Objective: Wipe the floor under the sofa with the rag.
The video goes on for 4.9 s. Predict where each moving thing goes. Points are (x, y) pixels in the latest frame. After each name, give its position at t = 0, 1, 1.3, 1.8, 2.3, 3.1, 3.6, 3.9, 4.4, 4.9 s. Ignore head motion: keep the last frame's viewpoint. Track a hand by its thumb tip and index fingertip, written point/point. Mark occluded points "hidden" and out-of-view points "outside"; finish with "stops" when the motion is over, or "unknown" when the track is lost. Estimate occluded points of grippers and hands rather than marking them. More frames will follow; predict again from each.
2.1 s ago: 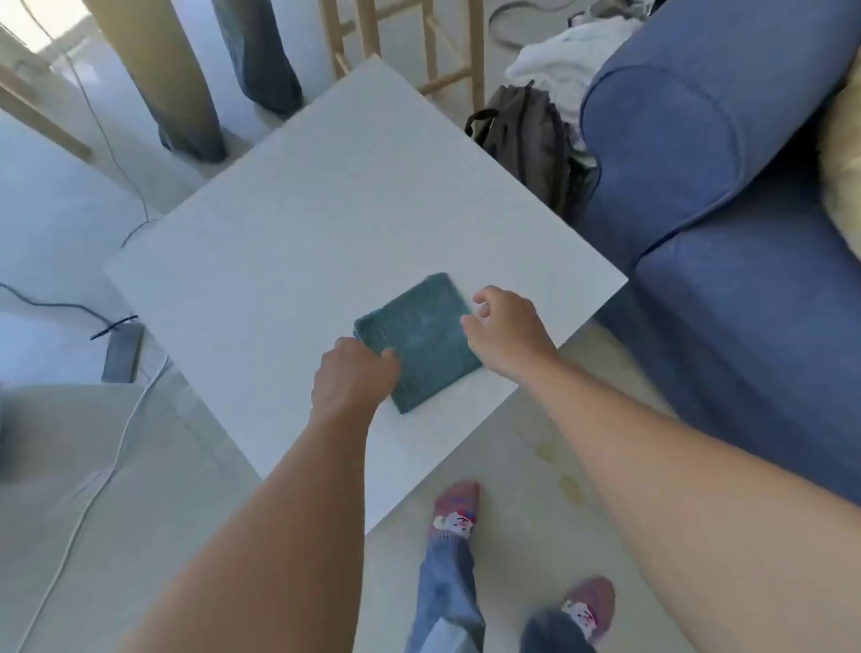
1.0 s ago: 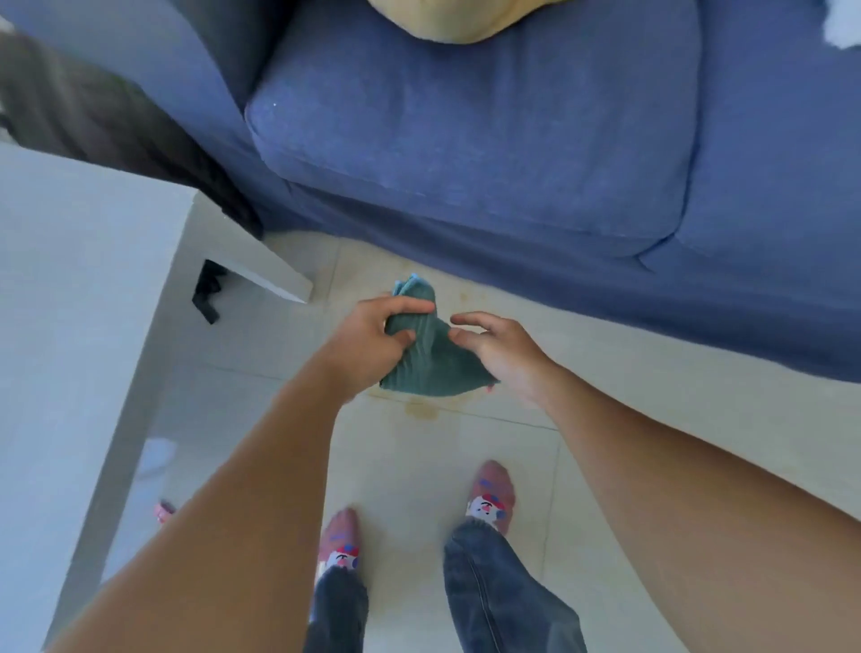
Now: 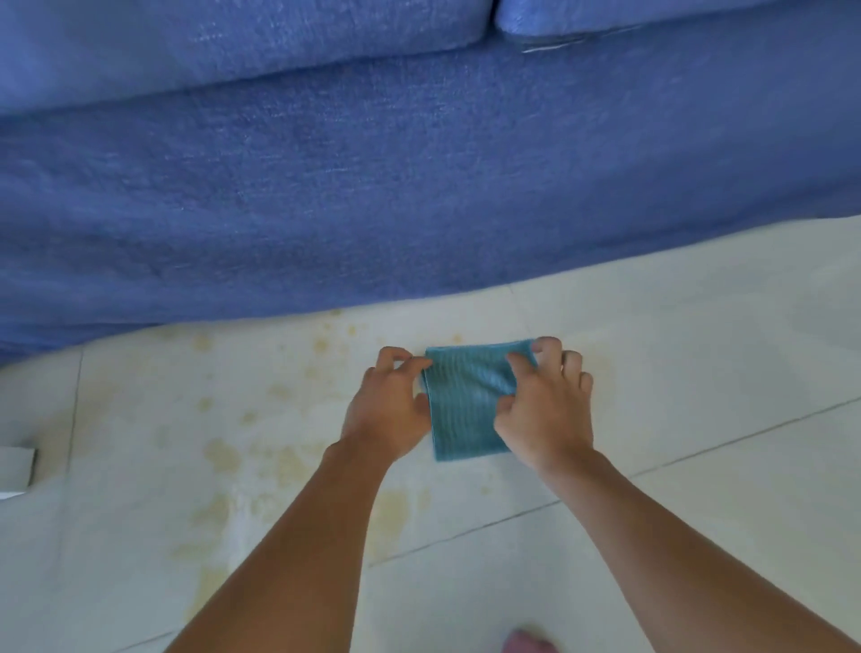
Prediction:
teal folded rag: (480, 400) (523, 381) (529, 426) (508, 399) (439, 342) (403, 345) (447, 391) (478, 457) (453, 436) (426, 517)
left hand: (424, 395)/(427, 355) (389, 447)/(366, 344) (389, 447)/(366, 343) (386, 447)/(366, 344) (299, 444)/(276, 346) (295, 446)/(273, 347) (300, 470)/(285, 375) (271, 589)/(268, 440) (264, 596)/(266, 445) (260, 591)/(261, 446)
right hand: (509, 398)/(505, 366) (474, 379)/(513, 341) (477, 436)/(511, 388) (466, 416)/(481, 364) (393, 350)/(405, 303) (373, 359)/(366, 315) (407, 406)/(415, 356) (429, 462)/(452, 403) (400, 445)/(424, 391) (382, 553)/(383, 482)

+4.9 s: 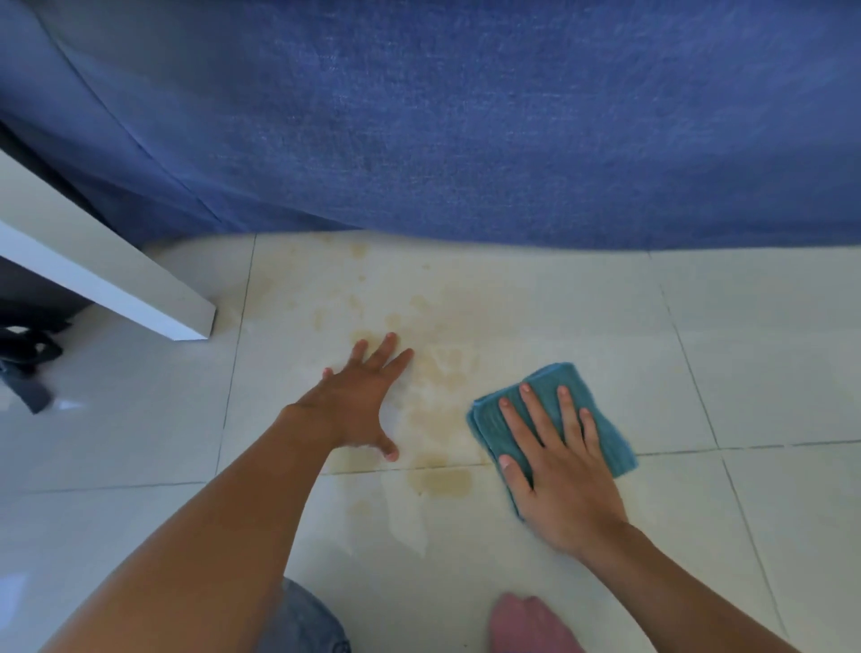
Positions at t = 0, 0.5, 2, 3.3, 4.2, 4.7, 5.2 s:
teal folded rag: (552, 435) (496, 448) (397, 438) (406, 523) (326, 350) (382, 290) (322, 297)
left hand: (396, 460)/(409, 343) (326, 490)/(304, 373) (262, 438)/(233, 387) (232, 432)/(222, 394) (227, 427)/(211, 388) (273, 385)/(248, 345) (269, 387)/(254, 348)
right hand: (505, 457)/(511, 399) (454, 493)/(449, 433) (353, 497)/(352, 432) (369, 592)/(342, 509) (282, 383)/(281, 328) (331, 306)/(350, 256) (276, 323)/(270, 286)

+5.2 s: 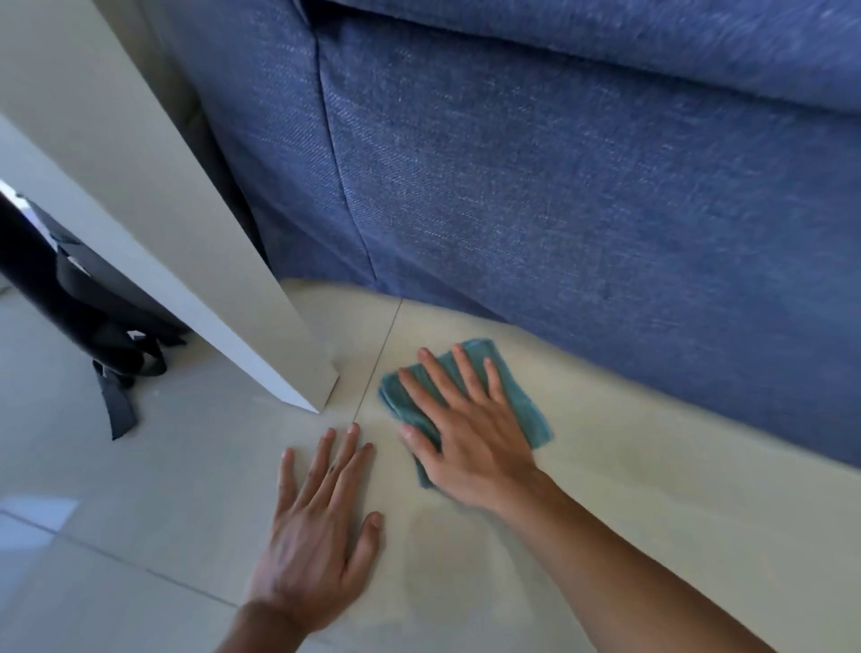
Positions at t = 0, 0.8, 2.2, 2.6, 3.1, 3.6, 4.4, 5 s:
teal folded rag: (464, 408) (415, 383) (552, 536) (693, 534) outside outside (656, 592) (633, 533)
left hand: (376, 514)/(369, 446) (359, 500)/(332, 431) (436, 556)/(430, 483) (435, 554)/(431, 485) (469, 589)/(460, 514) (507, 616)/(494, 534) (497, 606)/(494, 536) (496, 600)/(492, 530)
right hand: (405, 426)/(406, 371) (360, 403)/(358, 349) (486, 566)/(480, 486) (617, 504)/(637, 444) outside/(694, 576) outside/(655, 607) (618, 578)/(655, 503) (593, 522)/(624, 449)

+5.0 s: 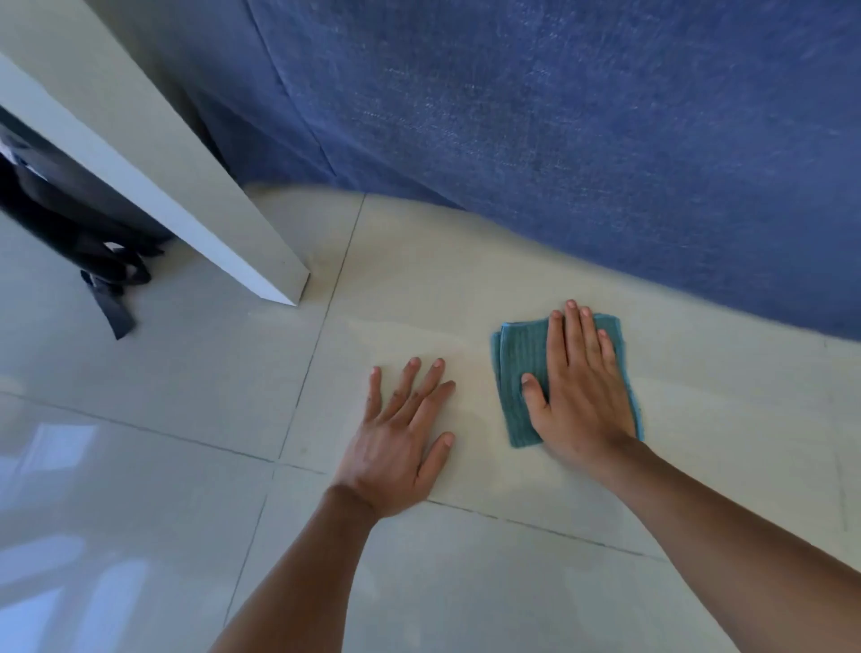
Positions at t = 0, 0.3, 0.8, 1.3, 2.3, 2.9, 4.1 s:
teal folded rag: (565, 381) (454, 360) (418, 527) (406, 533) (627, 525) (662, 464) (418, 574)
left hand: (448, 433)/(447, 387) (309, 447)/(298, 398) (285, 466)/(281, 414) (304, 490)/(301, 434) (567, 463)/(565, 429) (603, 439)/(636, 414) (285, 502)/(276, 450)
right hand: (532, 375)/(563, 317) (416, 360)/(443, 296) (382, 549)/(369, 470) (365, 551)/(360, 474) (659, 475)/(666, 471) (712, 447)/(731, 450) (388, 593)/(388, 503)

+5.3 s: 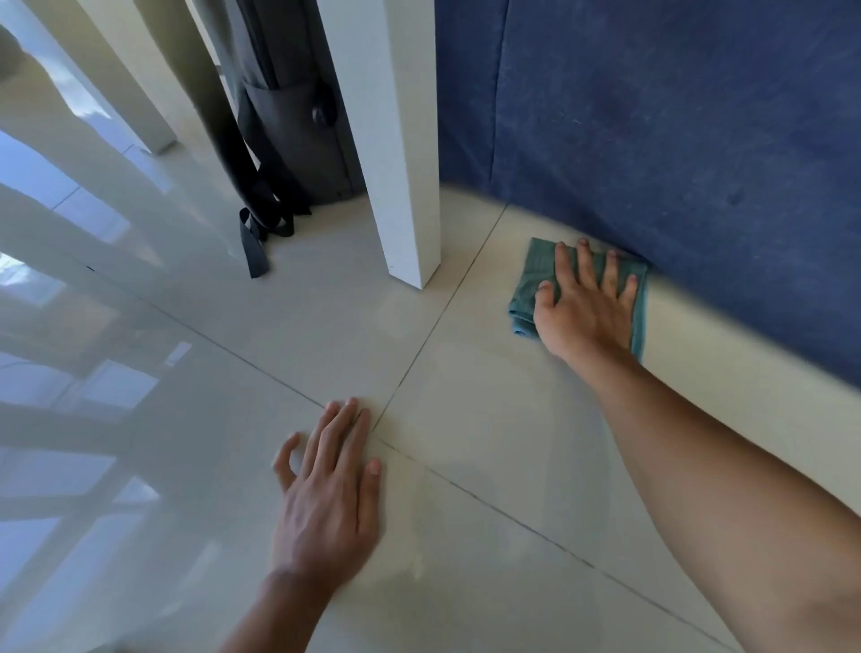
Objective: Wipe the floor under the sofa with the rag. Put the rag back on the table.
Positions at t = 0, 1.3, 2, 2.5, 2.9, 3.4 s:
teal folded rag: (580, 299) (633, 527) (648, 516) (635, 469) (748, 86) hidden
left hand: (368, 458)/(364, 416) (537, 456)/(526, 426) (587, 439)/(596, 432) (584, 461)/(590, 388) (612, 69)/outside unknown
right hand: (550, 280)/(566, 246) (599, 497)/(629, 439) (718, 494)/(739, 488) (665, 456)/(654, 439) (830, 81)/outside unknown

